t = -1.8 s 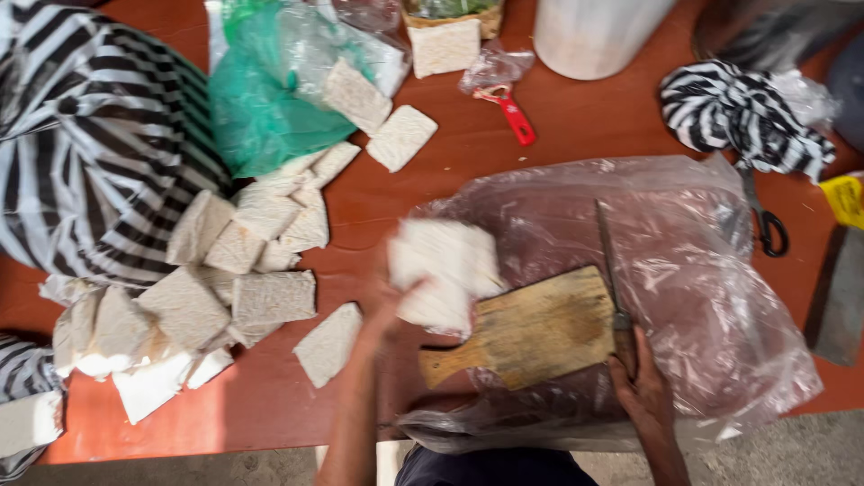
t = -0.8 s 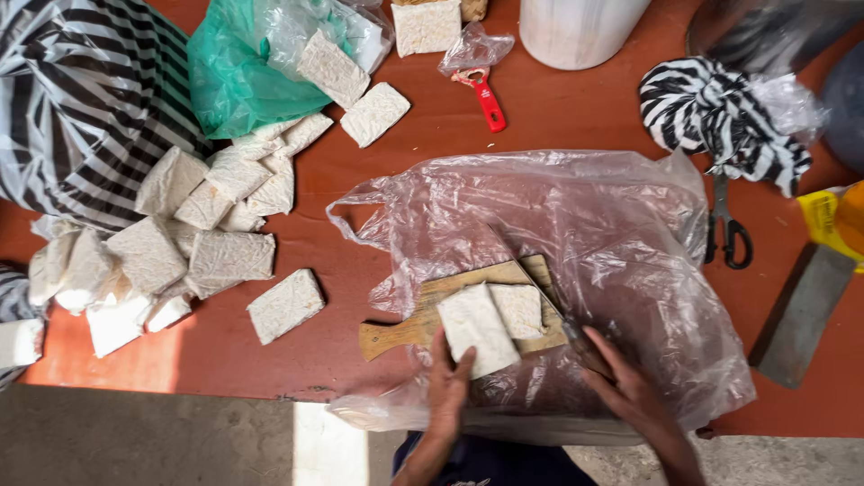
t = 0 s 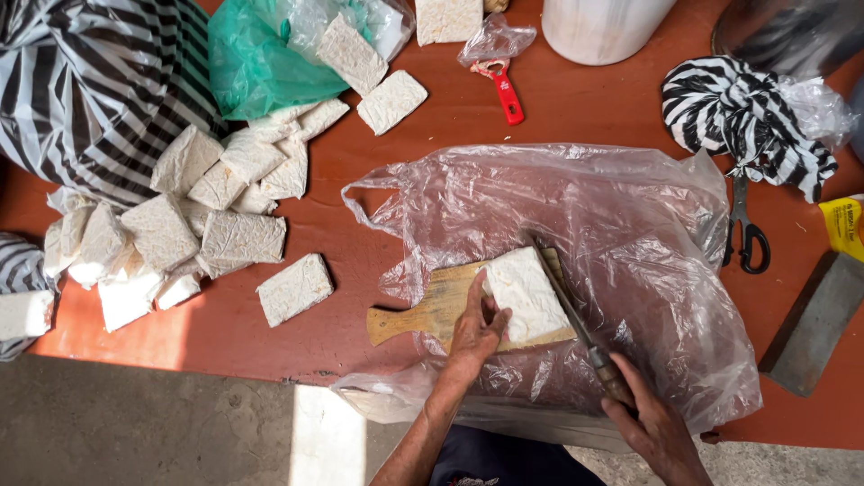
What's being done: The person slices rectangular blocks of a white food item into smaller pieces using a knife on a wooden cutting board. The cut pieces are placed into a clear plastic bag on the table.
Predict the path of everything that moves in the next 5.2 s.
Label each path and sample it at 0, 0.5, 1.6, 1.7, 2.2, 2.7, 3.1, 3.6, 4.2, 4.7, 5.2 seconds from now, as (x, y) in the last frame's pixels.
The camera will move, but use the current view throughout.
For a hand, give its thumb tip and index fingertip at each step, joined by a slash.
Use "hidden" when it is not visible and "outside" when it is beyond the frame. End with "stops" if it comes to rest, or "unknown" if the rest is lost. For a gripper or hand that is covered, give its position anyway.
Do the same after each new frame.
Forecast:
long kitchen knife: (575, 321) (569, 312) (534, 332) (535, 331) (530, 330) (549, 413) (592, 361) (543, 328) (546, 360) (533, 299) (528, 285)
stack of white tempeh blocks: (525, 296) (520, 289) (512, 296) (513, 298) (510, 303) (509, 306) (505, 292) (507, 291) (499, 293) stops
left hand: (508, 313)/(480, 270) (498, 307)/(478, 276) (542, 231)/(551, 207) (544, 237)/(548, 214) (549, 240)/(549, 209) (535, 301)/(550, 291) (518, 303)/(521, 252) (506, 311)/(516, 250) (499, 309)/(518, 265) stops
right hand: (603, 398)/(618, 356) (591, 385)/(603, 341) (550, 407)/(568, 360) (551, 407)/(566, 360) (545, 395)/(559, 356) (553, 455)/(559, 406) (585, 449)/(617, 406) (537, 392)/(564, 358) (550, 446)/(574, 408) (537, 370)/(558, 338) (533, 361)/(552, 326)

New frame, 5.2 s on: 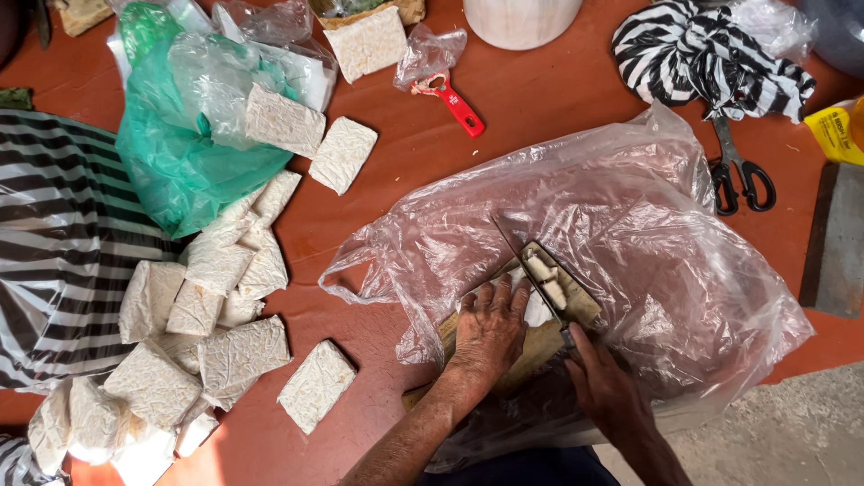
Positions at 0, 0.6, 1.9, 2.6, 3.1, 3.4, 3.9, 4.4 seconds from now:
long kitchen knife: (541, 290) (541, 296) (601, 276) (577, 309) (573, 308) (570, 299) (583, 284) (589, 303)
wooden cutting board: (516, 324) (516, 324) (516, 324) (487, 313) (482, 326) (482, 328) (478, 324) (473, 322)
stack of white tempeh blocks: (516, 304) (515, 303) (510, 298) (515, 293) (508, 299) (500, 304) stops
clear plastic bag: (583, 270) (583, 270) (583, 270) (583, 270) (583, 270) (583, 270) (555, 286) (560, 283)
left hand: (518, 327)/(523, 280) (521, 323)/(518, 279) (519, 332)/(515, 273) (524, 320)/(524, 263) (520, 325)/(515, 267) (481, 334)/(462, 290) (400, 400)/(394, 360) (494, 355)/(481, 306)
right hand: (573, 369)/(580, 326) (571, 368)/(577, 326) (612, 347)/(624, 309) (602, 379)/(610, 339) (606, 371)/(607, 329) (608, 369)/(611, 326) (615, 349)/(619, 307) (613, 366)/(613, 322)

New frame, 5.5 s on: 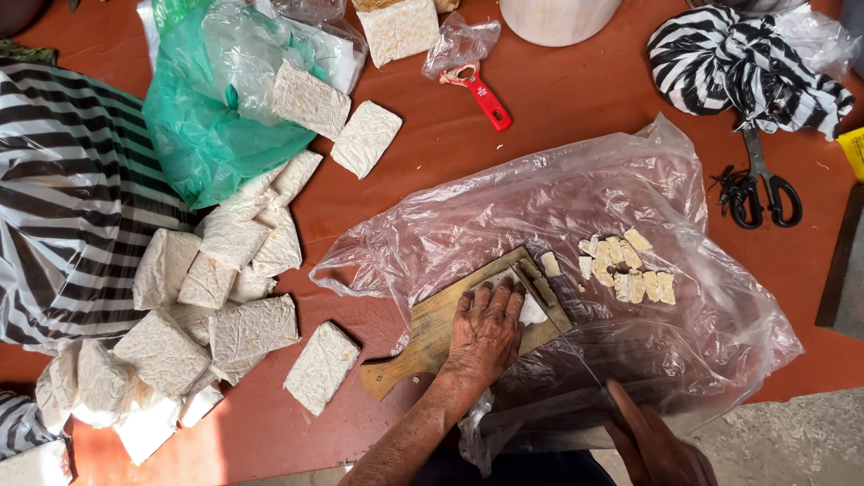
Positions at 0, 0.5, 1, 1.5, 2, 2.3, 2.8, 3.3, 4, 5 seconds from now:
long kitchen knife: (581, 358) (568, 334) (550, 311) (542, 306) (530, 291) (548, 311) (529, 292) (527, 299) (548, 323) (527, 305)
left hand: (517, 324)/(519, 285) (519, 323)/(517, 285) (517, 323)/(515, 285) (517, 321)/(514, 284) (519, 326)/(511, 285) (508, 326)/(508, 283) (506, 326)/(504, 287) (506, 326)/(503, 289) (507, 325)/(499, 290) (506, 322)/(496, 285)
right hand: (608, 429)/(614, 379) (595, 406)/(598, 355) (587, 389)/(594, 343) (577, 376)/(581, 333) (556, 354)/(558, 312) (591, 389)/(593, 340) (559, 356)/(559, 315) (558, 361)/(558, 319) (584, 386)/(584, 338) (551, 359)/(548, 314)

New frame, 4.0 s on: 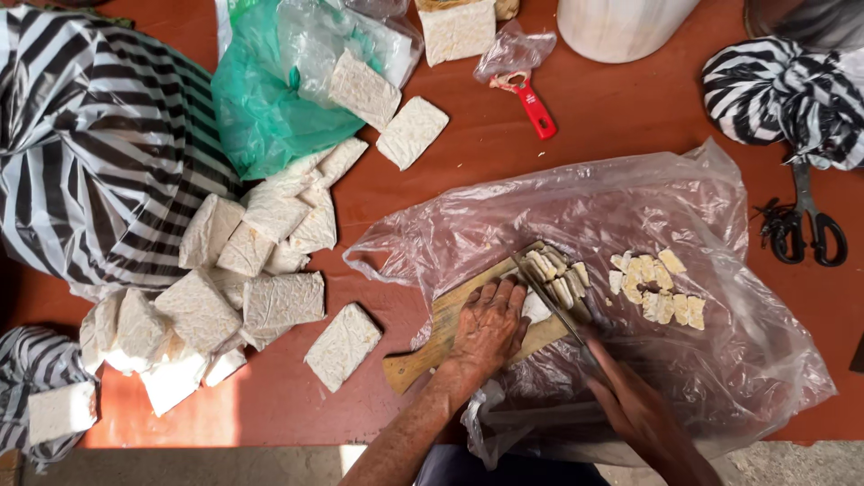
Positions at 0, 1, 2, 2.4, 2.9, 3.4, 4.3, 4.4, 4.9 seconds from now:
long kitchen knife: (566, 321) (546, 305) (585, 327) (589, 363) (558, 295) (588, 370) (551, 299) (552, 298) (551, 305)
left hand: (524, 320)/(520, 284) (524, 317)/(519, 279) (532, 333)/(544, 274) (533, 325)/(541, 286) (539, 324)/(545, 284) (530, 321)/(534, 285) stops
right hand: (596, 387)/(601, 340) (564, 360)/(566, 315) (613, 410)/(625, 366) (604, 439)/(621, 393) (573, 361)/(585, 325) (609, 442)/(619, 391) (569, 369)/(580, 330) (570, 367)/(580, 330) (570, 378)/(581, 340)

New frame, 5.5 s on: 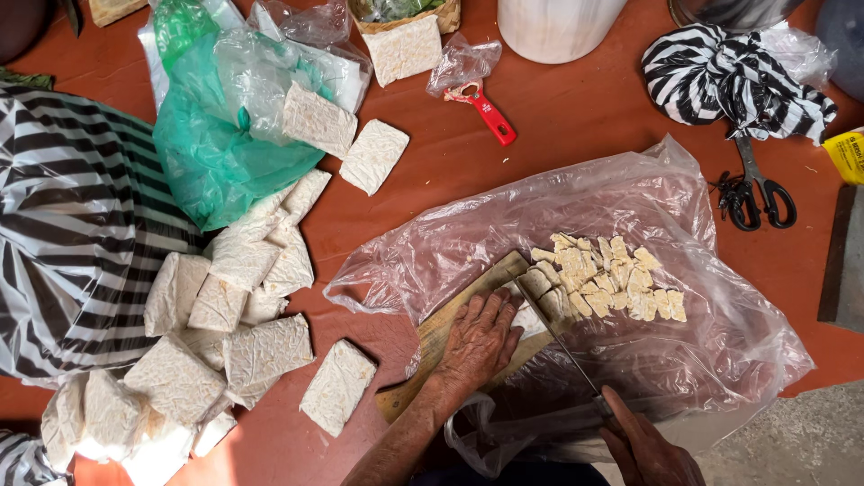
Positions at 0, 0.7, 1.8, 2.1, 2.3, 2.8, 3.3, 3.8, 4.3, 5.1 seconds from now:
long kitchen knife: (570, 356) (566, 354) (564, 355) (536, 312) (546, 317) (543, 328) (562, 360) (552, 347) (534, 317) (557, 357)
right hand: (604, 431)/(608, 382) (598, 428)/(602, 379) (602, 429)/(607, 380) (560, 378)/(565, 339) (575, 391)/(583, 345) (574, 404)/(577, 355) (595, 435)/(598, 383) (594, 427)/(599, 381) (562, 387)/(569, 344) (592, 430)/(597, 381)

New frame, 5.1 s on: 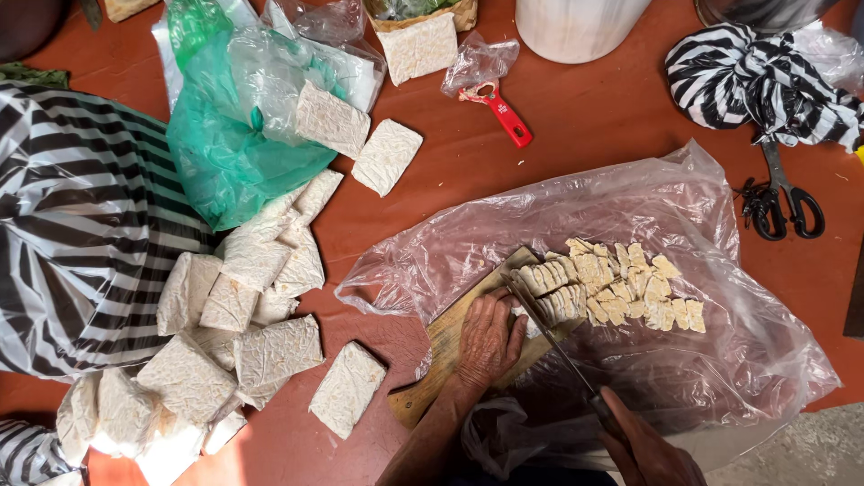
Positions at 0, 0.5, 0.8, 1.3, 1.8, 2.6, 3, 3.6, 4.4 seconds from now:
long kitchen knife: (567, 358) (552, 310) (576, 316) (542, 302) (540, 302) (543, 314) (559, 328) (553, 324) (548, 330)
left hand: (524, 316)/(513, 298) (528, 312)/(520, 292) (530, 299)/(519, 281) (523, 313)/(525, 290) (524, 314)/(524, 292) stops
right hand: (602, 433)/(607, 383) (582, 380)/(591, 337) (604, 394)/(614, 349) (569, 371)/(577, 329) (567, 369)/(574, 327) (569, 375)/(574, 332) (590, 401)/(596, 353) (581, 393)/(588, 350) (573, 397)/(582, 352)

